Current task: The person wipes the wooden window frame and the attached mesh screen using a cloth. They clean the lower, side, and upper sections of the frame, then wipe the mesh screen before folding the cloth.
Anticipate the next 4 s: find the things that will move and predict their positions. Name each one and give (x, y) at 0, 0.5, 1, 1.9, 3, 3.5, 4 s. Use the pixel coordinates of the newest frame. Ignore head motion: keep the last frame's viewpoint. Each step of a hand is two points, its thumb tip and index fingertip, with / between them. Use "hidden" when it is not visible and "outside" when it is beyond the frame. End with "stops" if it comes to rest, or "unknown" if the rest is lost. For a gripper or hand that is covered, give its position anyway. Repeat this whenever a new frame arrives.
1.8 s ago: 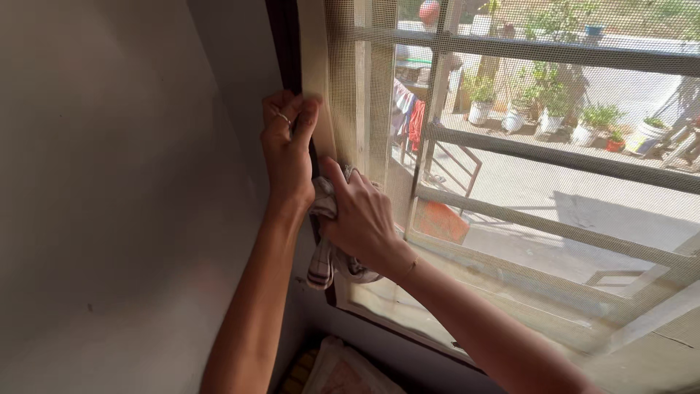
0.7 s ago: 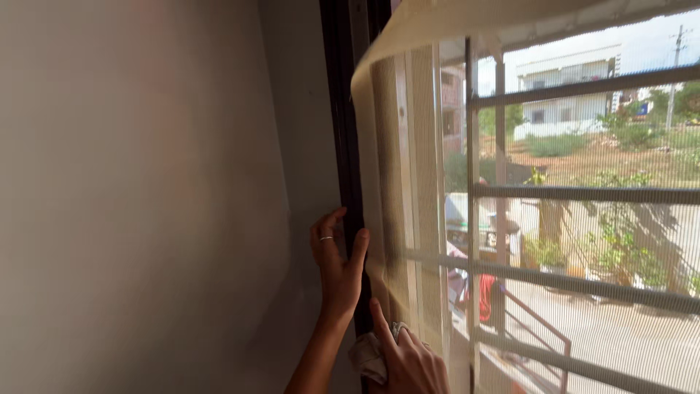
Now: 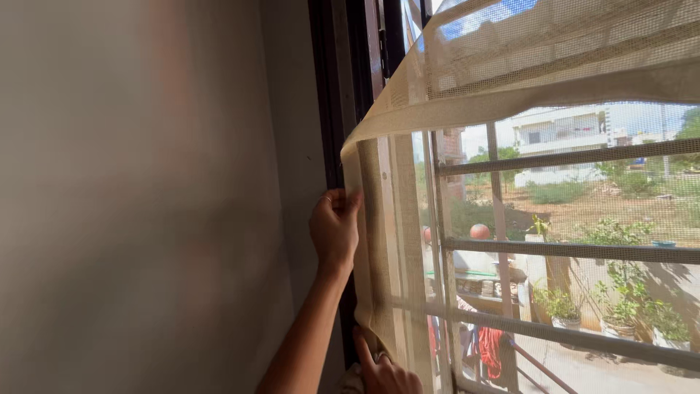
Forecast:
checked cleaning cloth: (353, 381) (352, 370) outside outside (373, 324) (381, 292) (391, 274)
beige mesh window screen: (525, 208) (516, 213) (513, 244) (534, 308) (487, 211) (471, 191) (520, 152)
left hand: (359, 191)/(354, 197) (355, 212)/(351, 212) (340, 232)/(345, 231) (340, 267)/(350, 284) (381, 193)/(369, 185) (390, 173)/(384, 168) (401, 145)/(386, 137)
right hand: (356, 372)/(360, 328) (354, 380)/(360, 316) (352, 376)/(352, 308) outside/(356, 316) (362, 301)/(374, 235) (377, 271)/(392, 210) (383, 269)/(408, 234)

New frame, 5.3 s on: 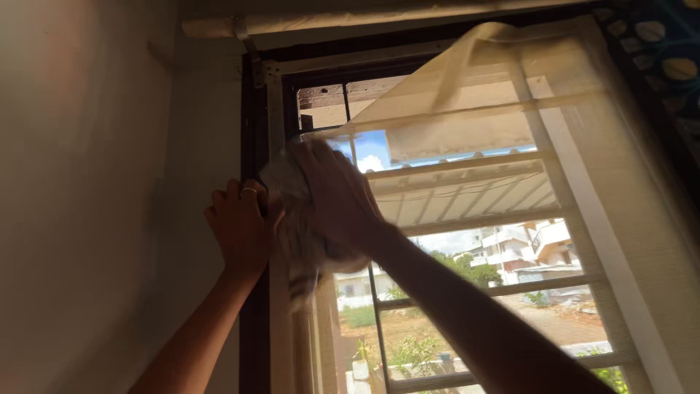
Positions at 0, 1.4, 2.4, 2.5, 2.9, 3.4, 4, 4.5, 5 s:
checked cleaning cloth: (304, 219) (497, 80) (297, 89) (303, 123) outside outside outside outside outside
beige mesh window screen: (481, 219) (419, 195) outside stops
left hand: (286, 202)/(261, 202) (299, 165)/(266, 124) (157, 258)/(118, 217) (122, 273)/(74, 224) outside outside outside outside outside
right hand: (297, 201)/(298, 155) (430, 86)/(435, 48) (201, 111)/(192, 82) (201, 159)/(199, 126) outside outside outside unknown

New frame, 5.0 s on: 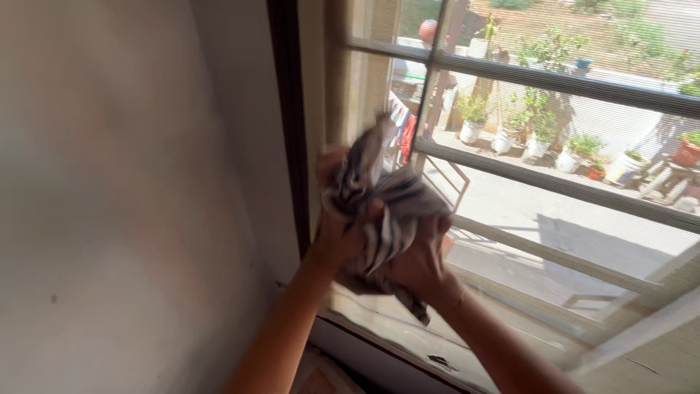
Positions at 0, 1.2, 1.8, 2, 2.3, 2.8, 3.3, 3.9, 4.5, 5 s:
checked cleaning cloth: (385, 213) (522, 291) (471, 374) outside (351, 388) outside outside outside outside outside
floral pillow with folded clothes: (323, 377) (323, 377) (323, 377) (323, 377) (323, 377) (323, 377) (323, 377) (323, 377) outside outside
left hand: (371, 206)/(352, 170) (443, 297)/(426, 253) (440, 368)/(434, 322) outside/(389, 376) (364, 392)/(349, 355) (365, 337)/(394, 314) (366, 336)/(398, 316) (366, 338)/(399, 321) (367, 343)/(399, 327) (371, 331)/(399, 326)
right hand: (362, 250)/(377, 207) (487, 302)/(494, 274) (457, 369)/(467, 338) outside outside outside outside outside outside outside

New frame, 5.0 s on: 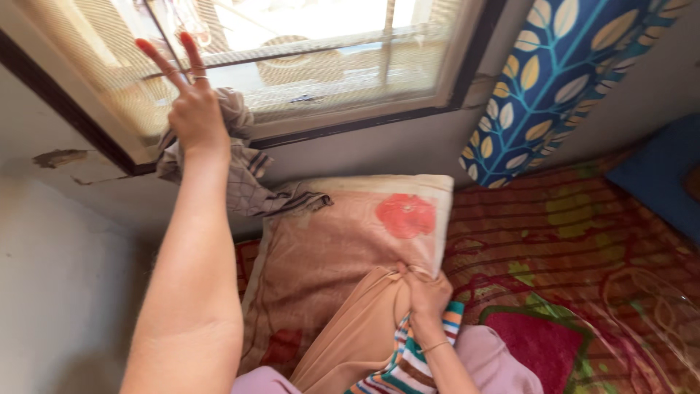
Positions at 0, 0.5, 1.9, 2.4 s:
checked cleaning cloth: (241, 164) (247, 155) (242, 146) (312, 45)
floral pillow with folded clothes: (345, 285) (469, 258) (418, 213) (418, 213)
left hand: (178, 95)/(181, 41) (194, 83)/(200, 40) (232, 154)/(220, 106) (111, 89)/(62, 47)
right hand: (400, 264)/(413, 264) (554, 246)/(575, 251) (223, 208)/(225, 170) (299, 30)/(335, 11)

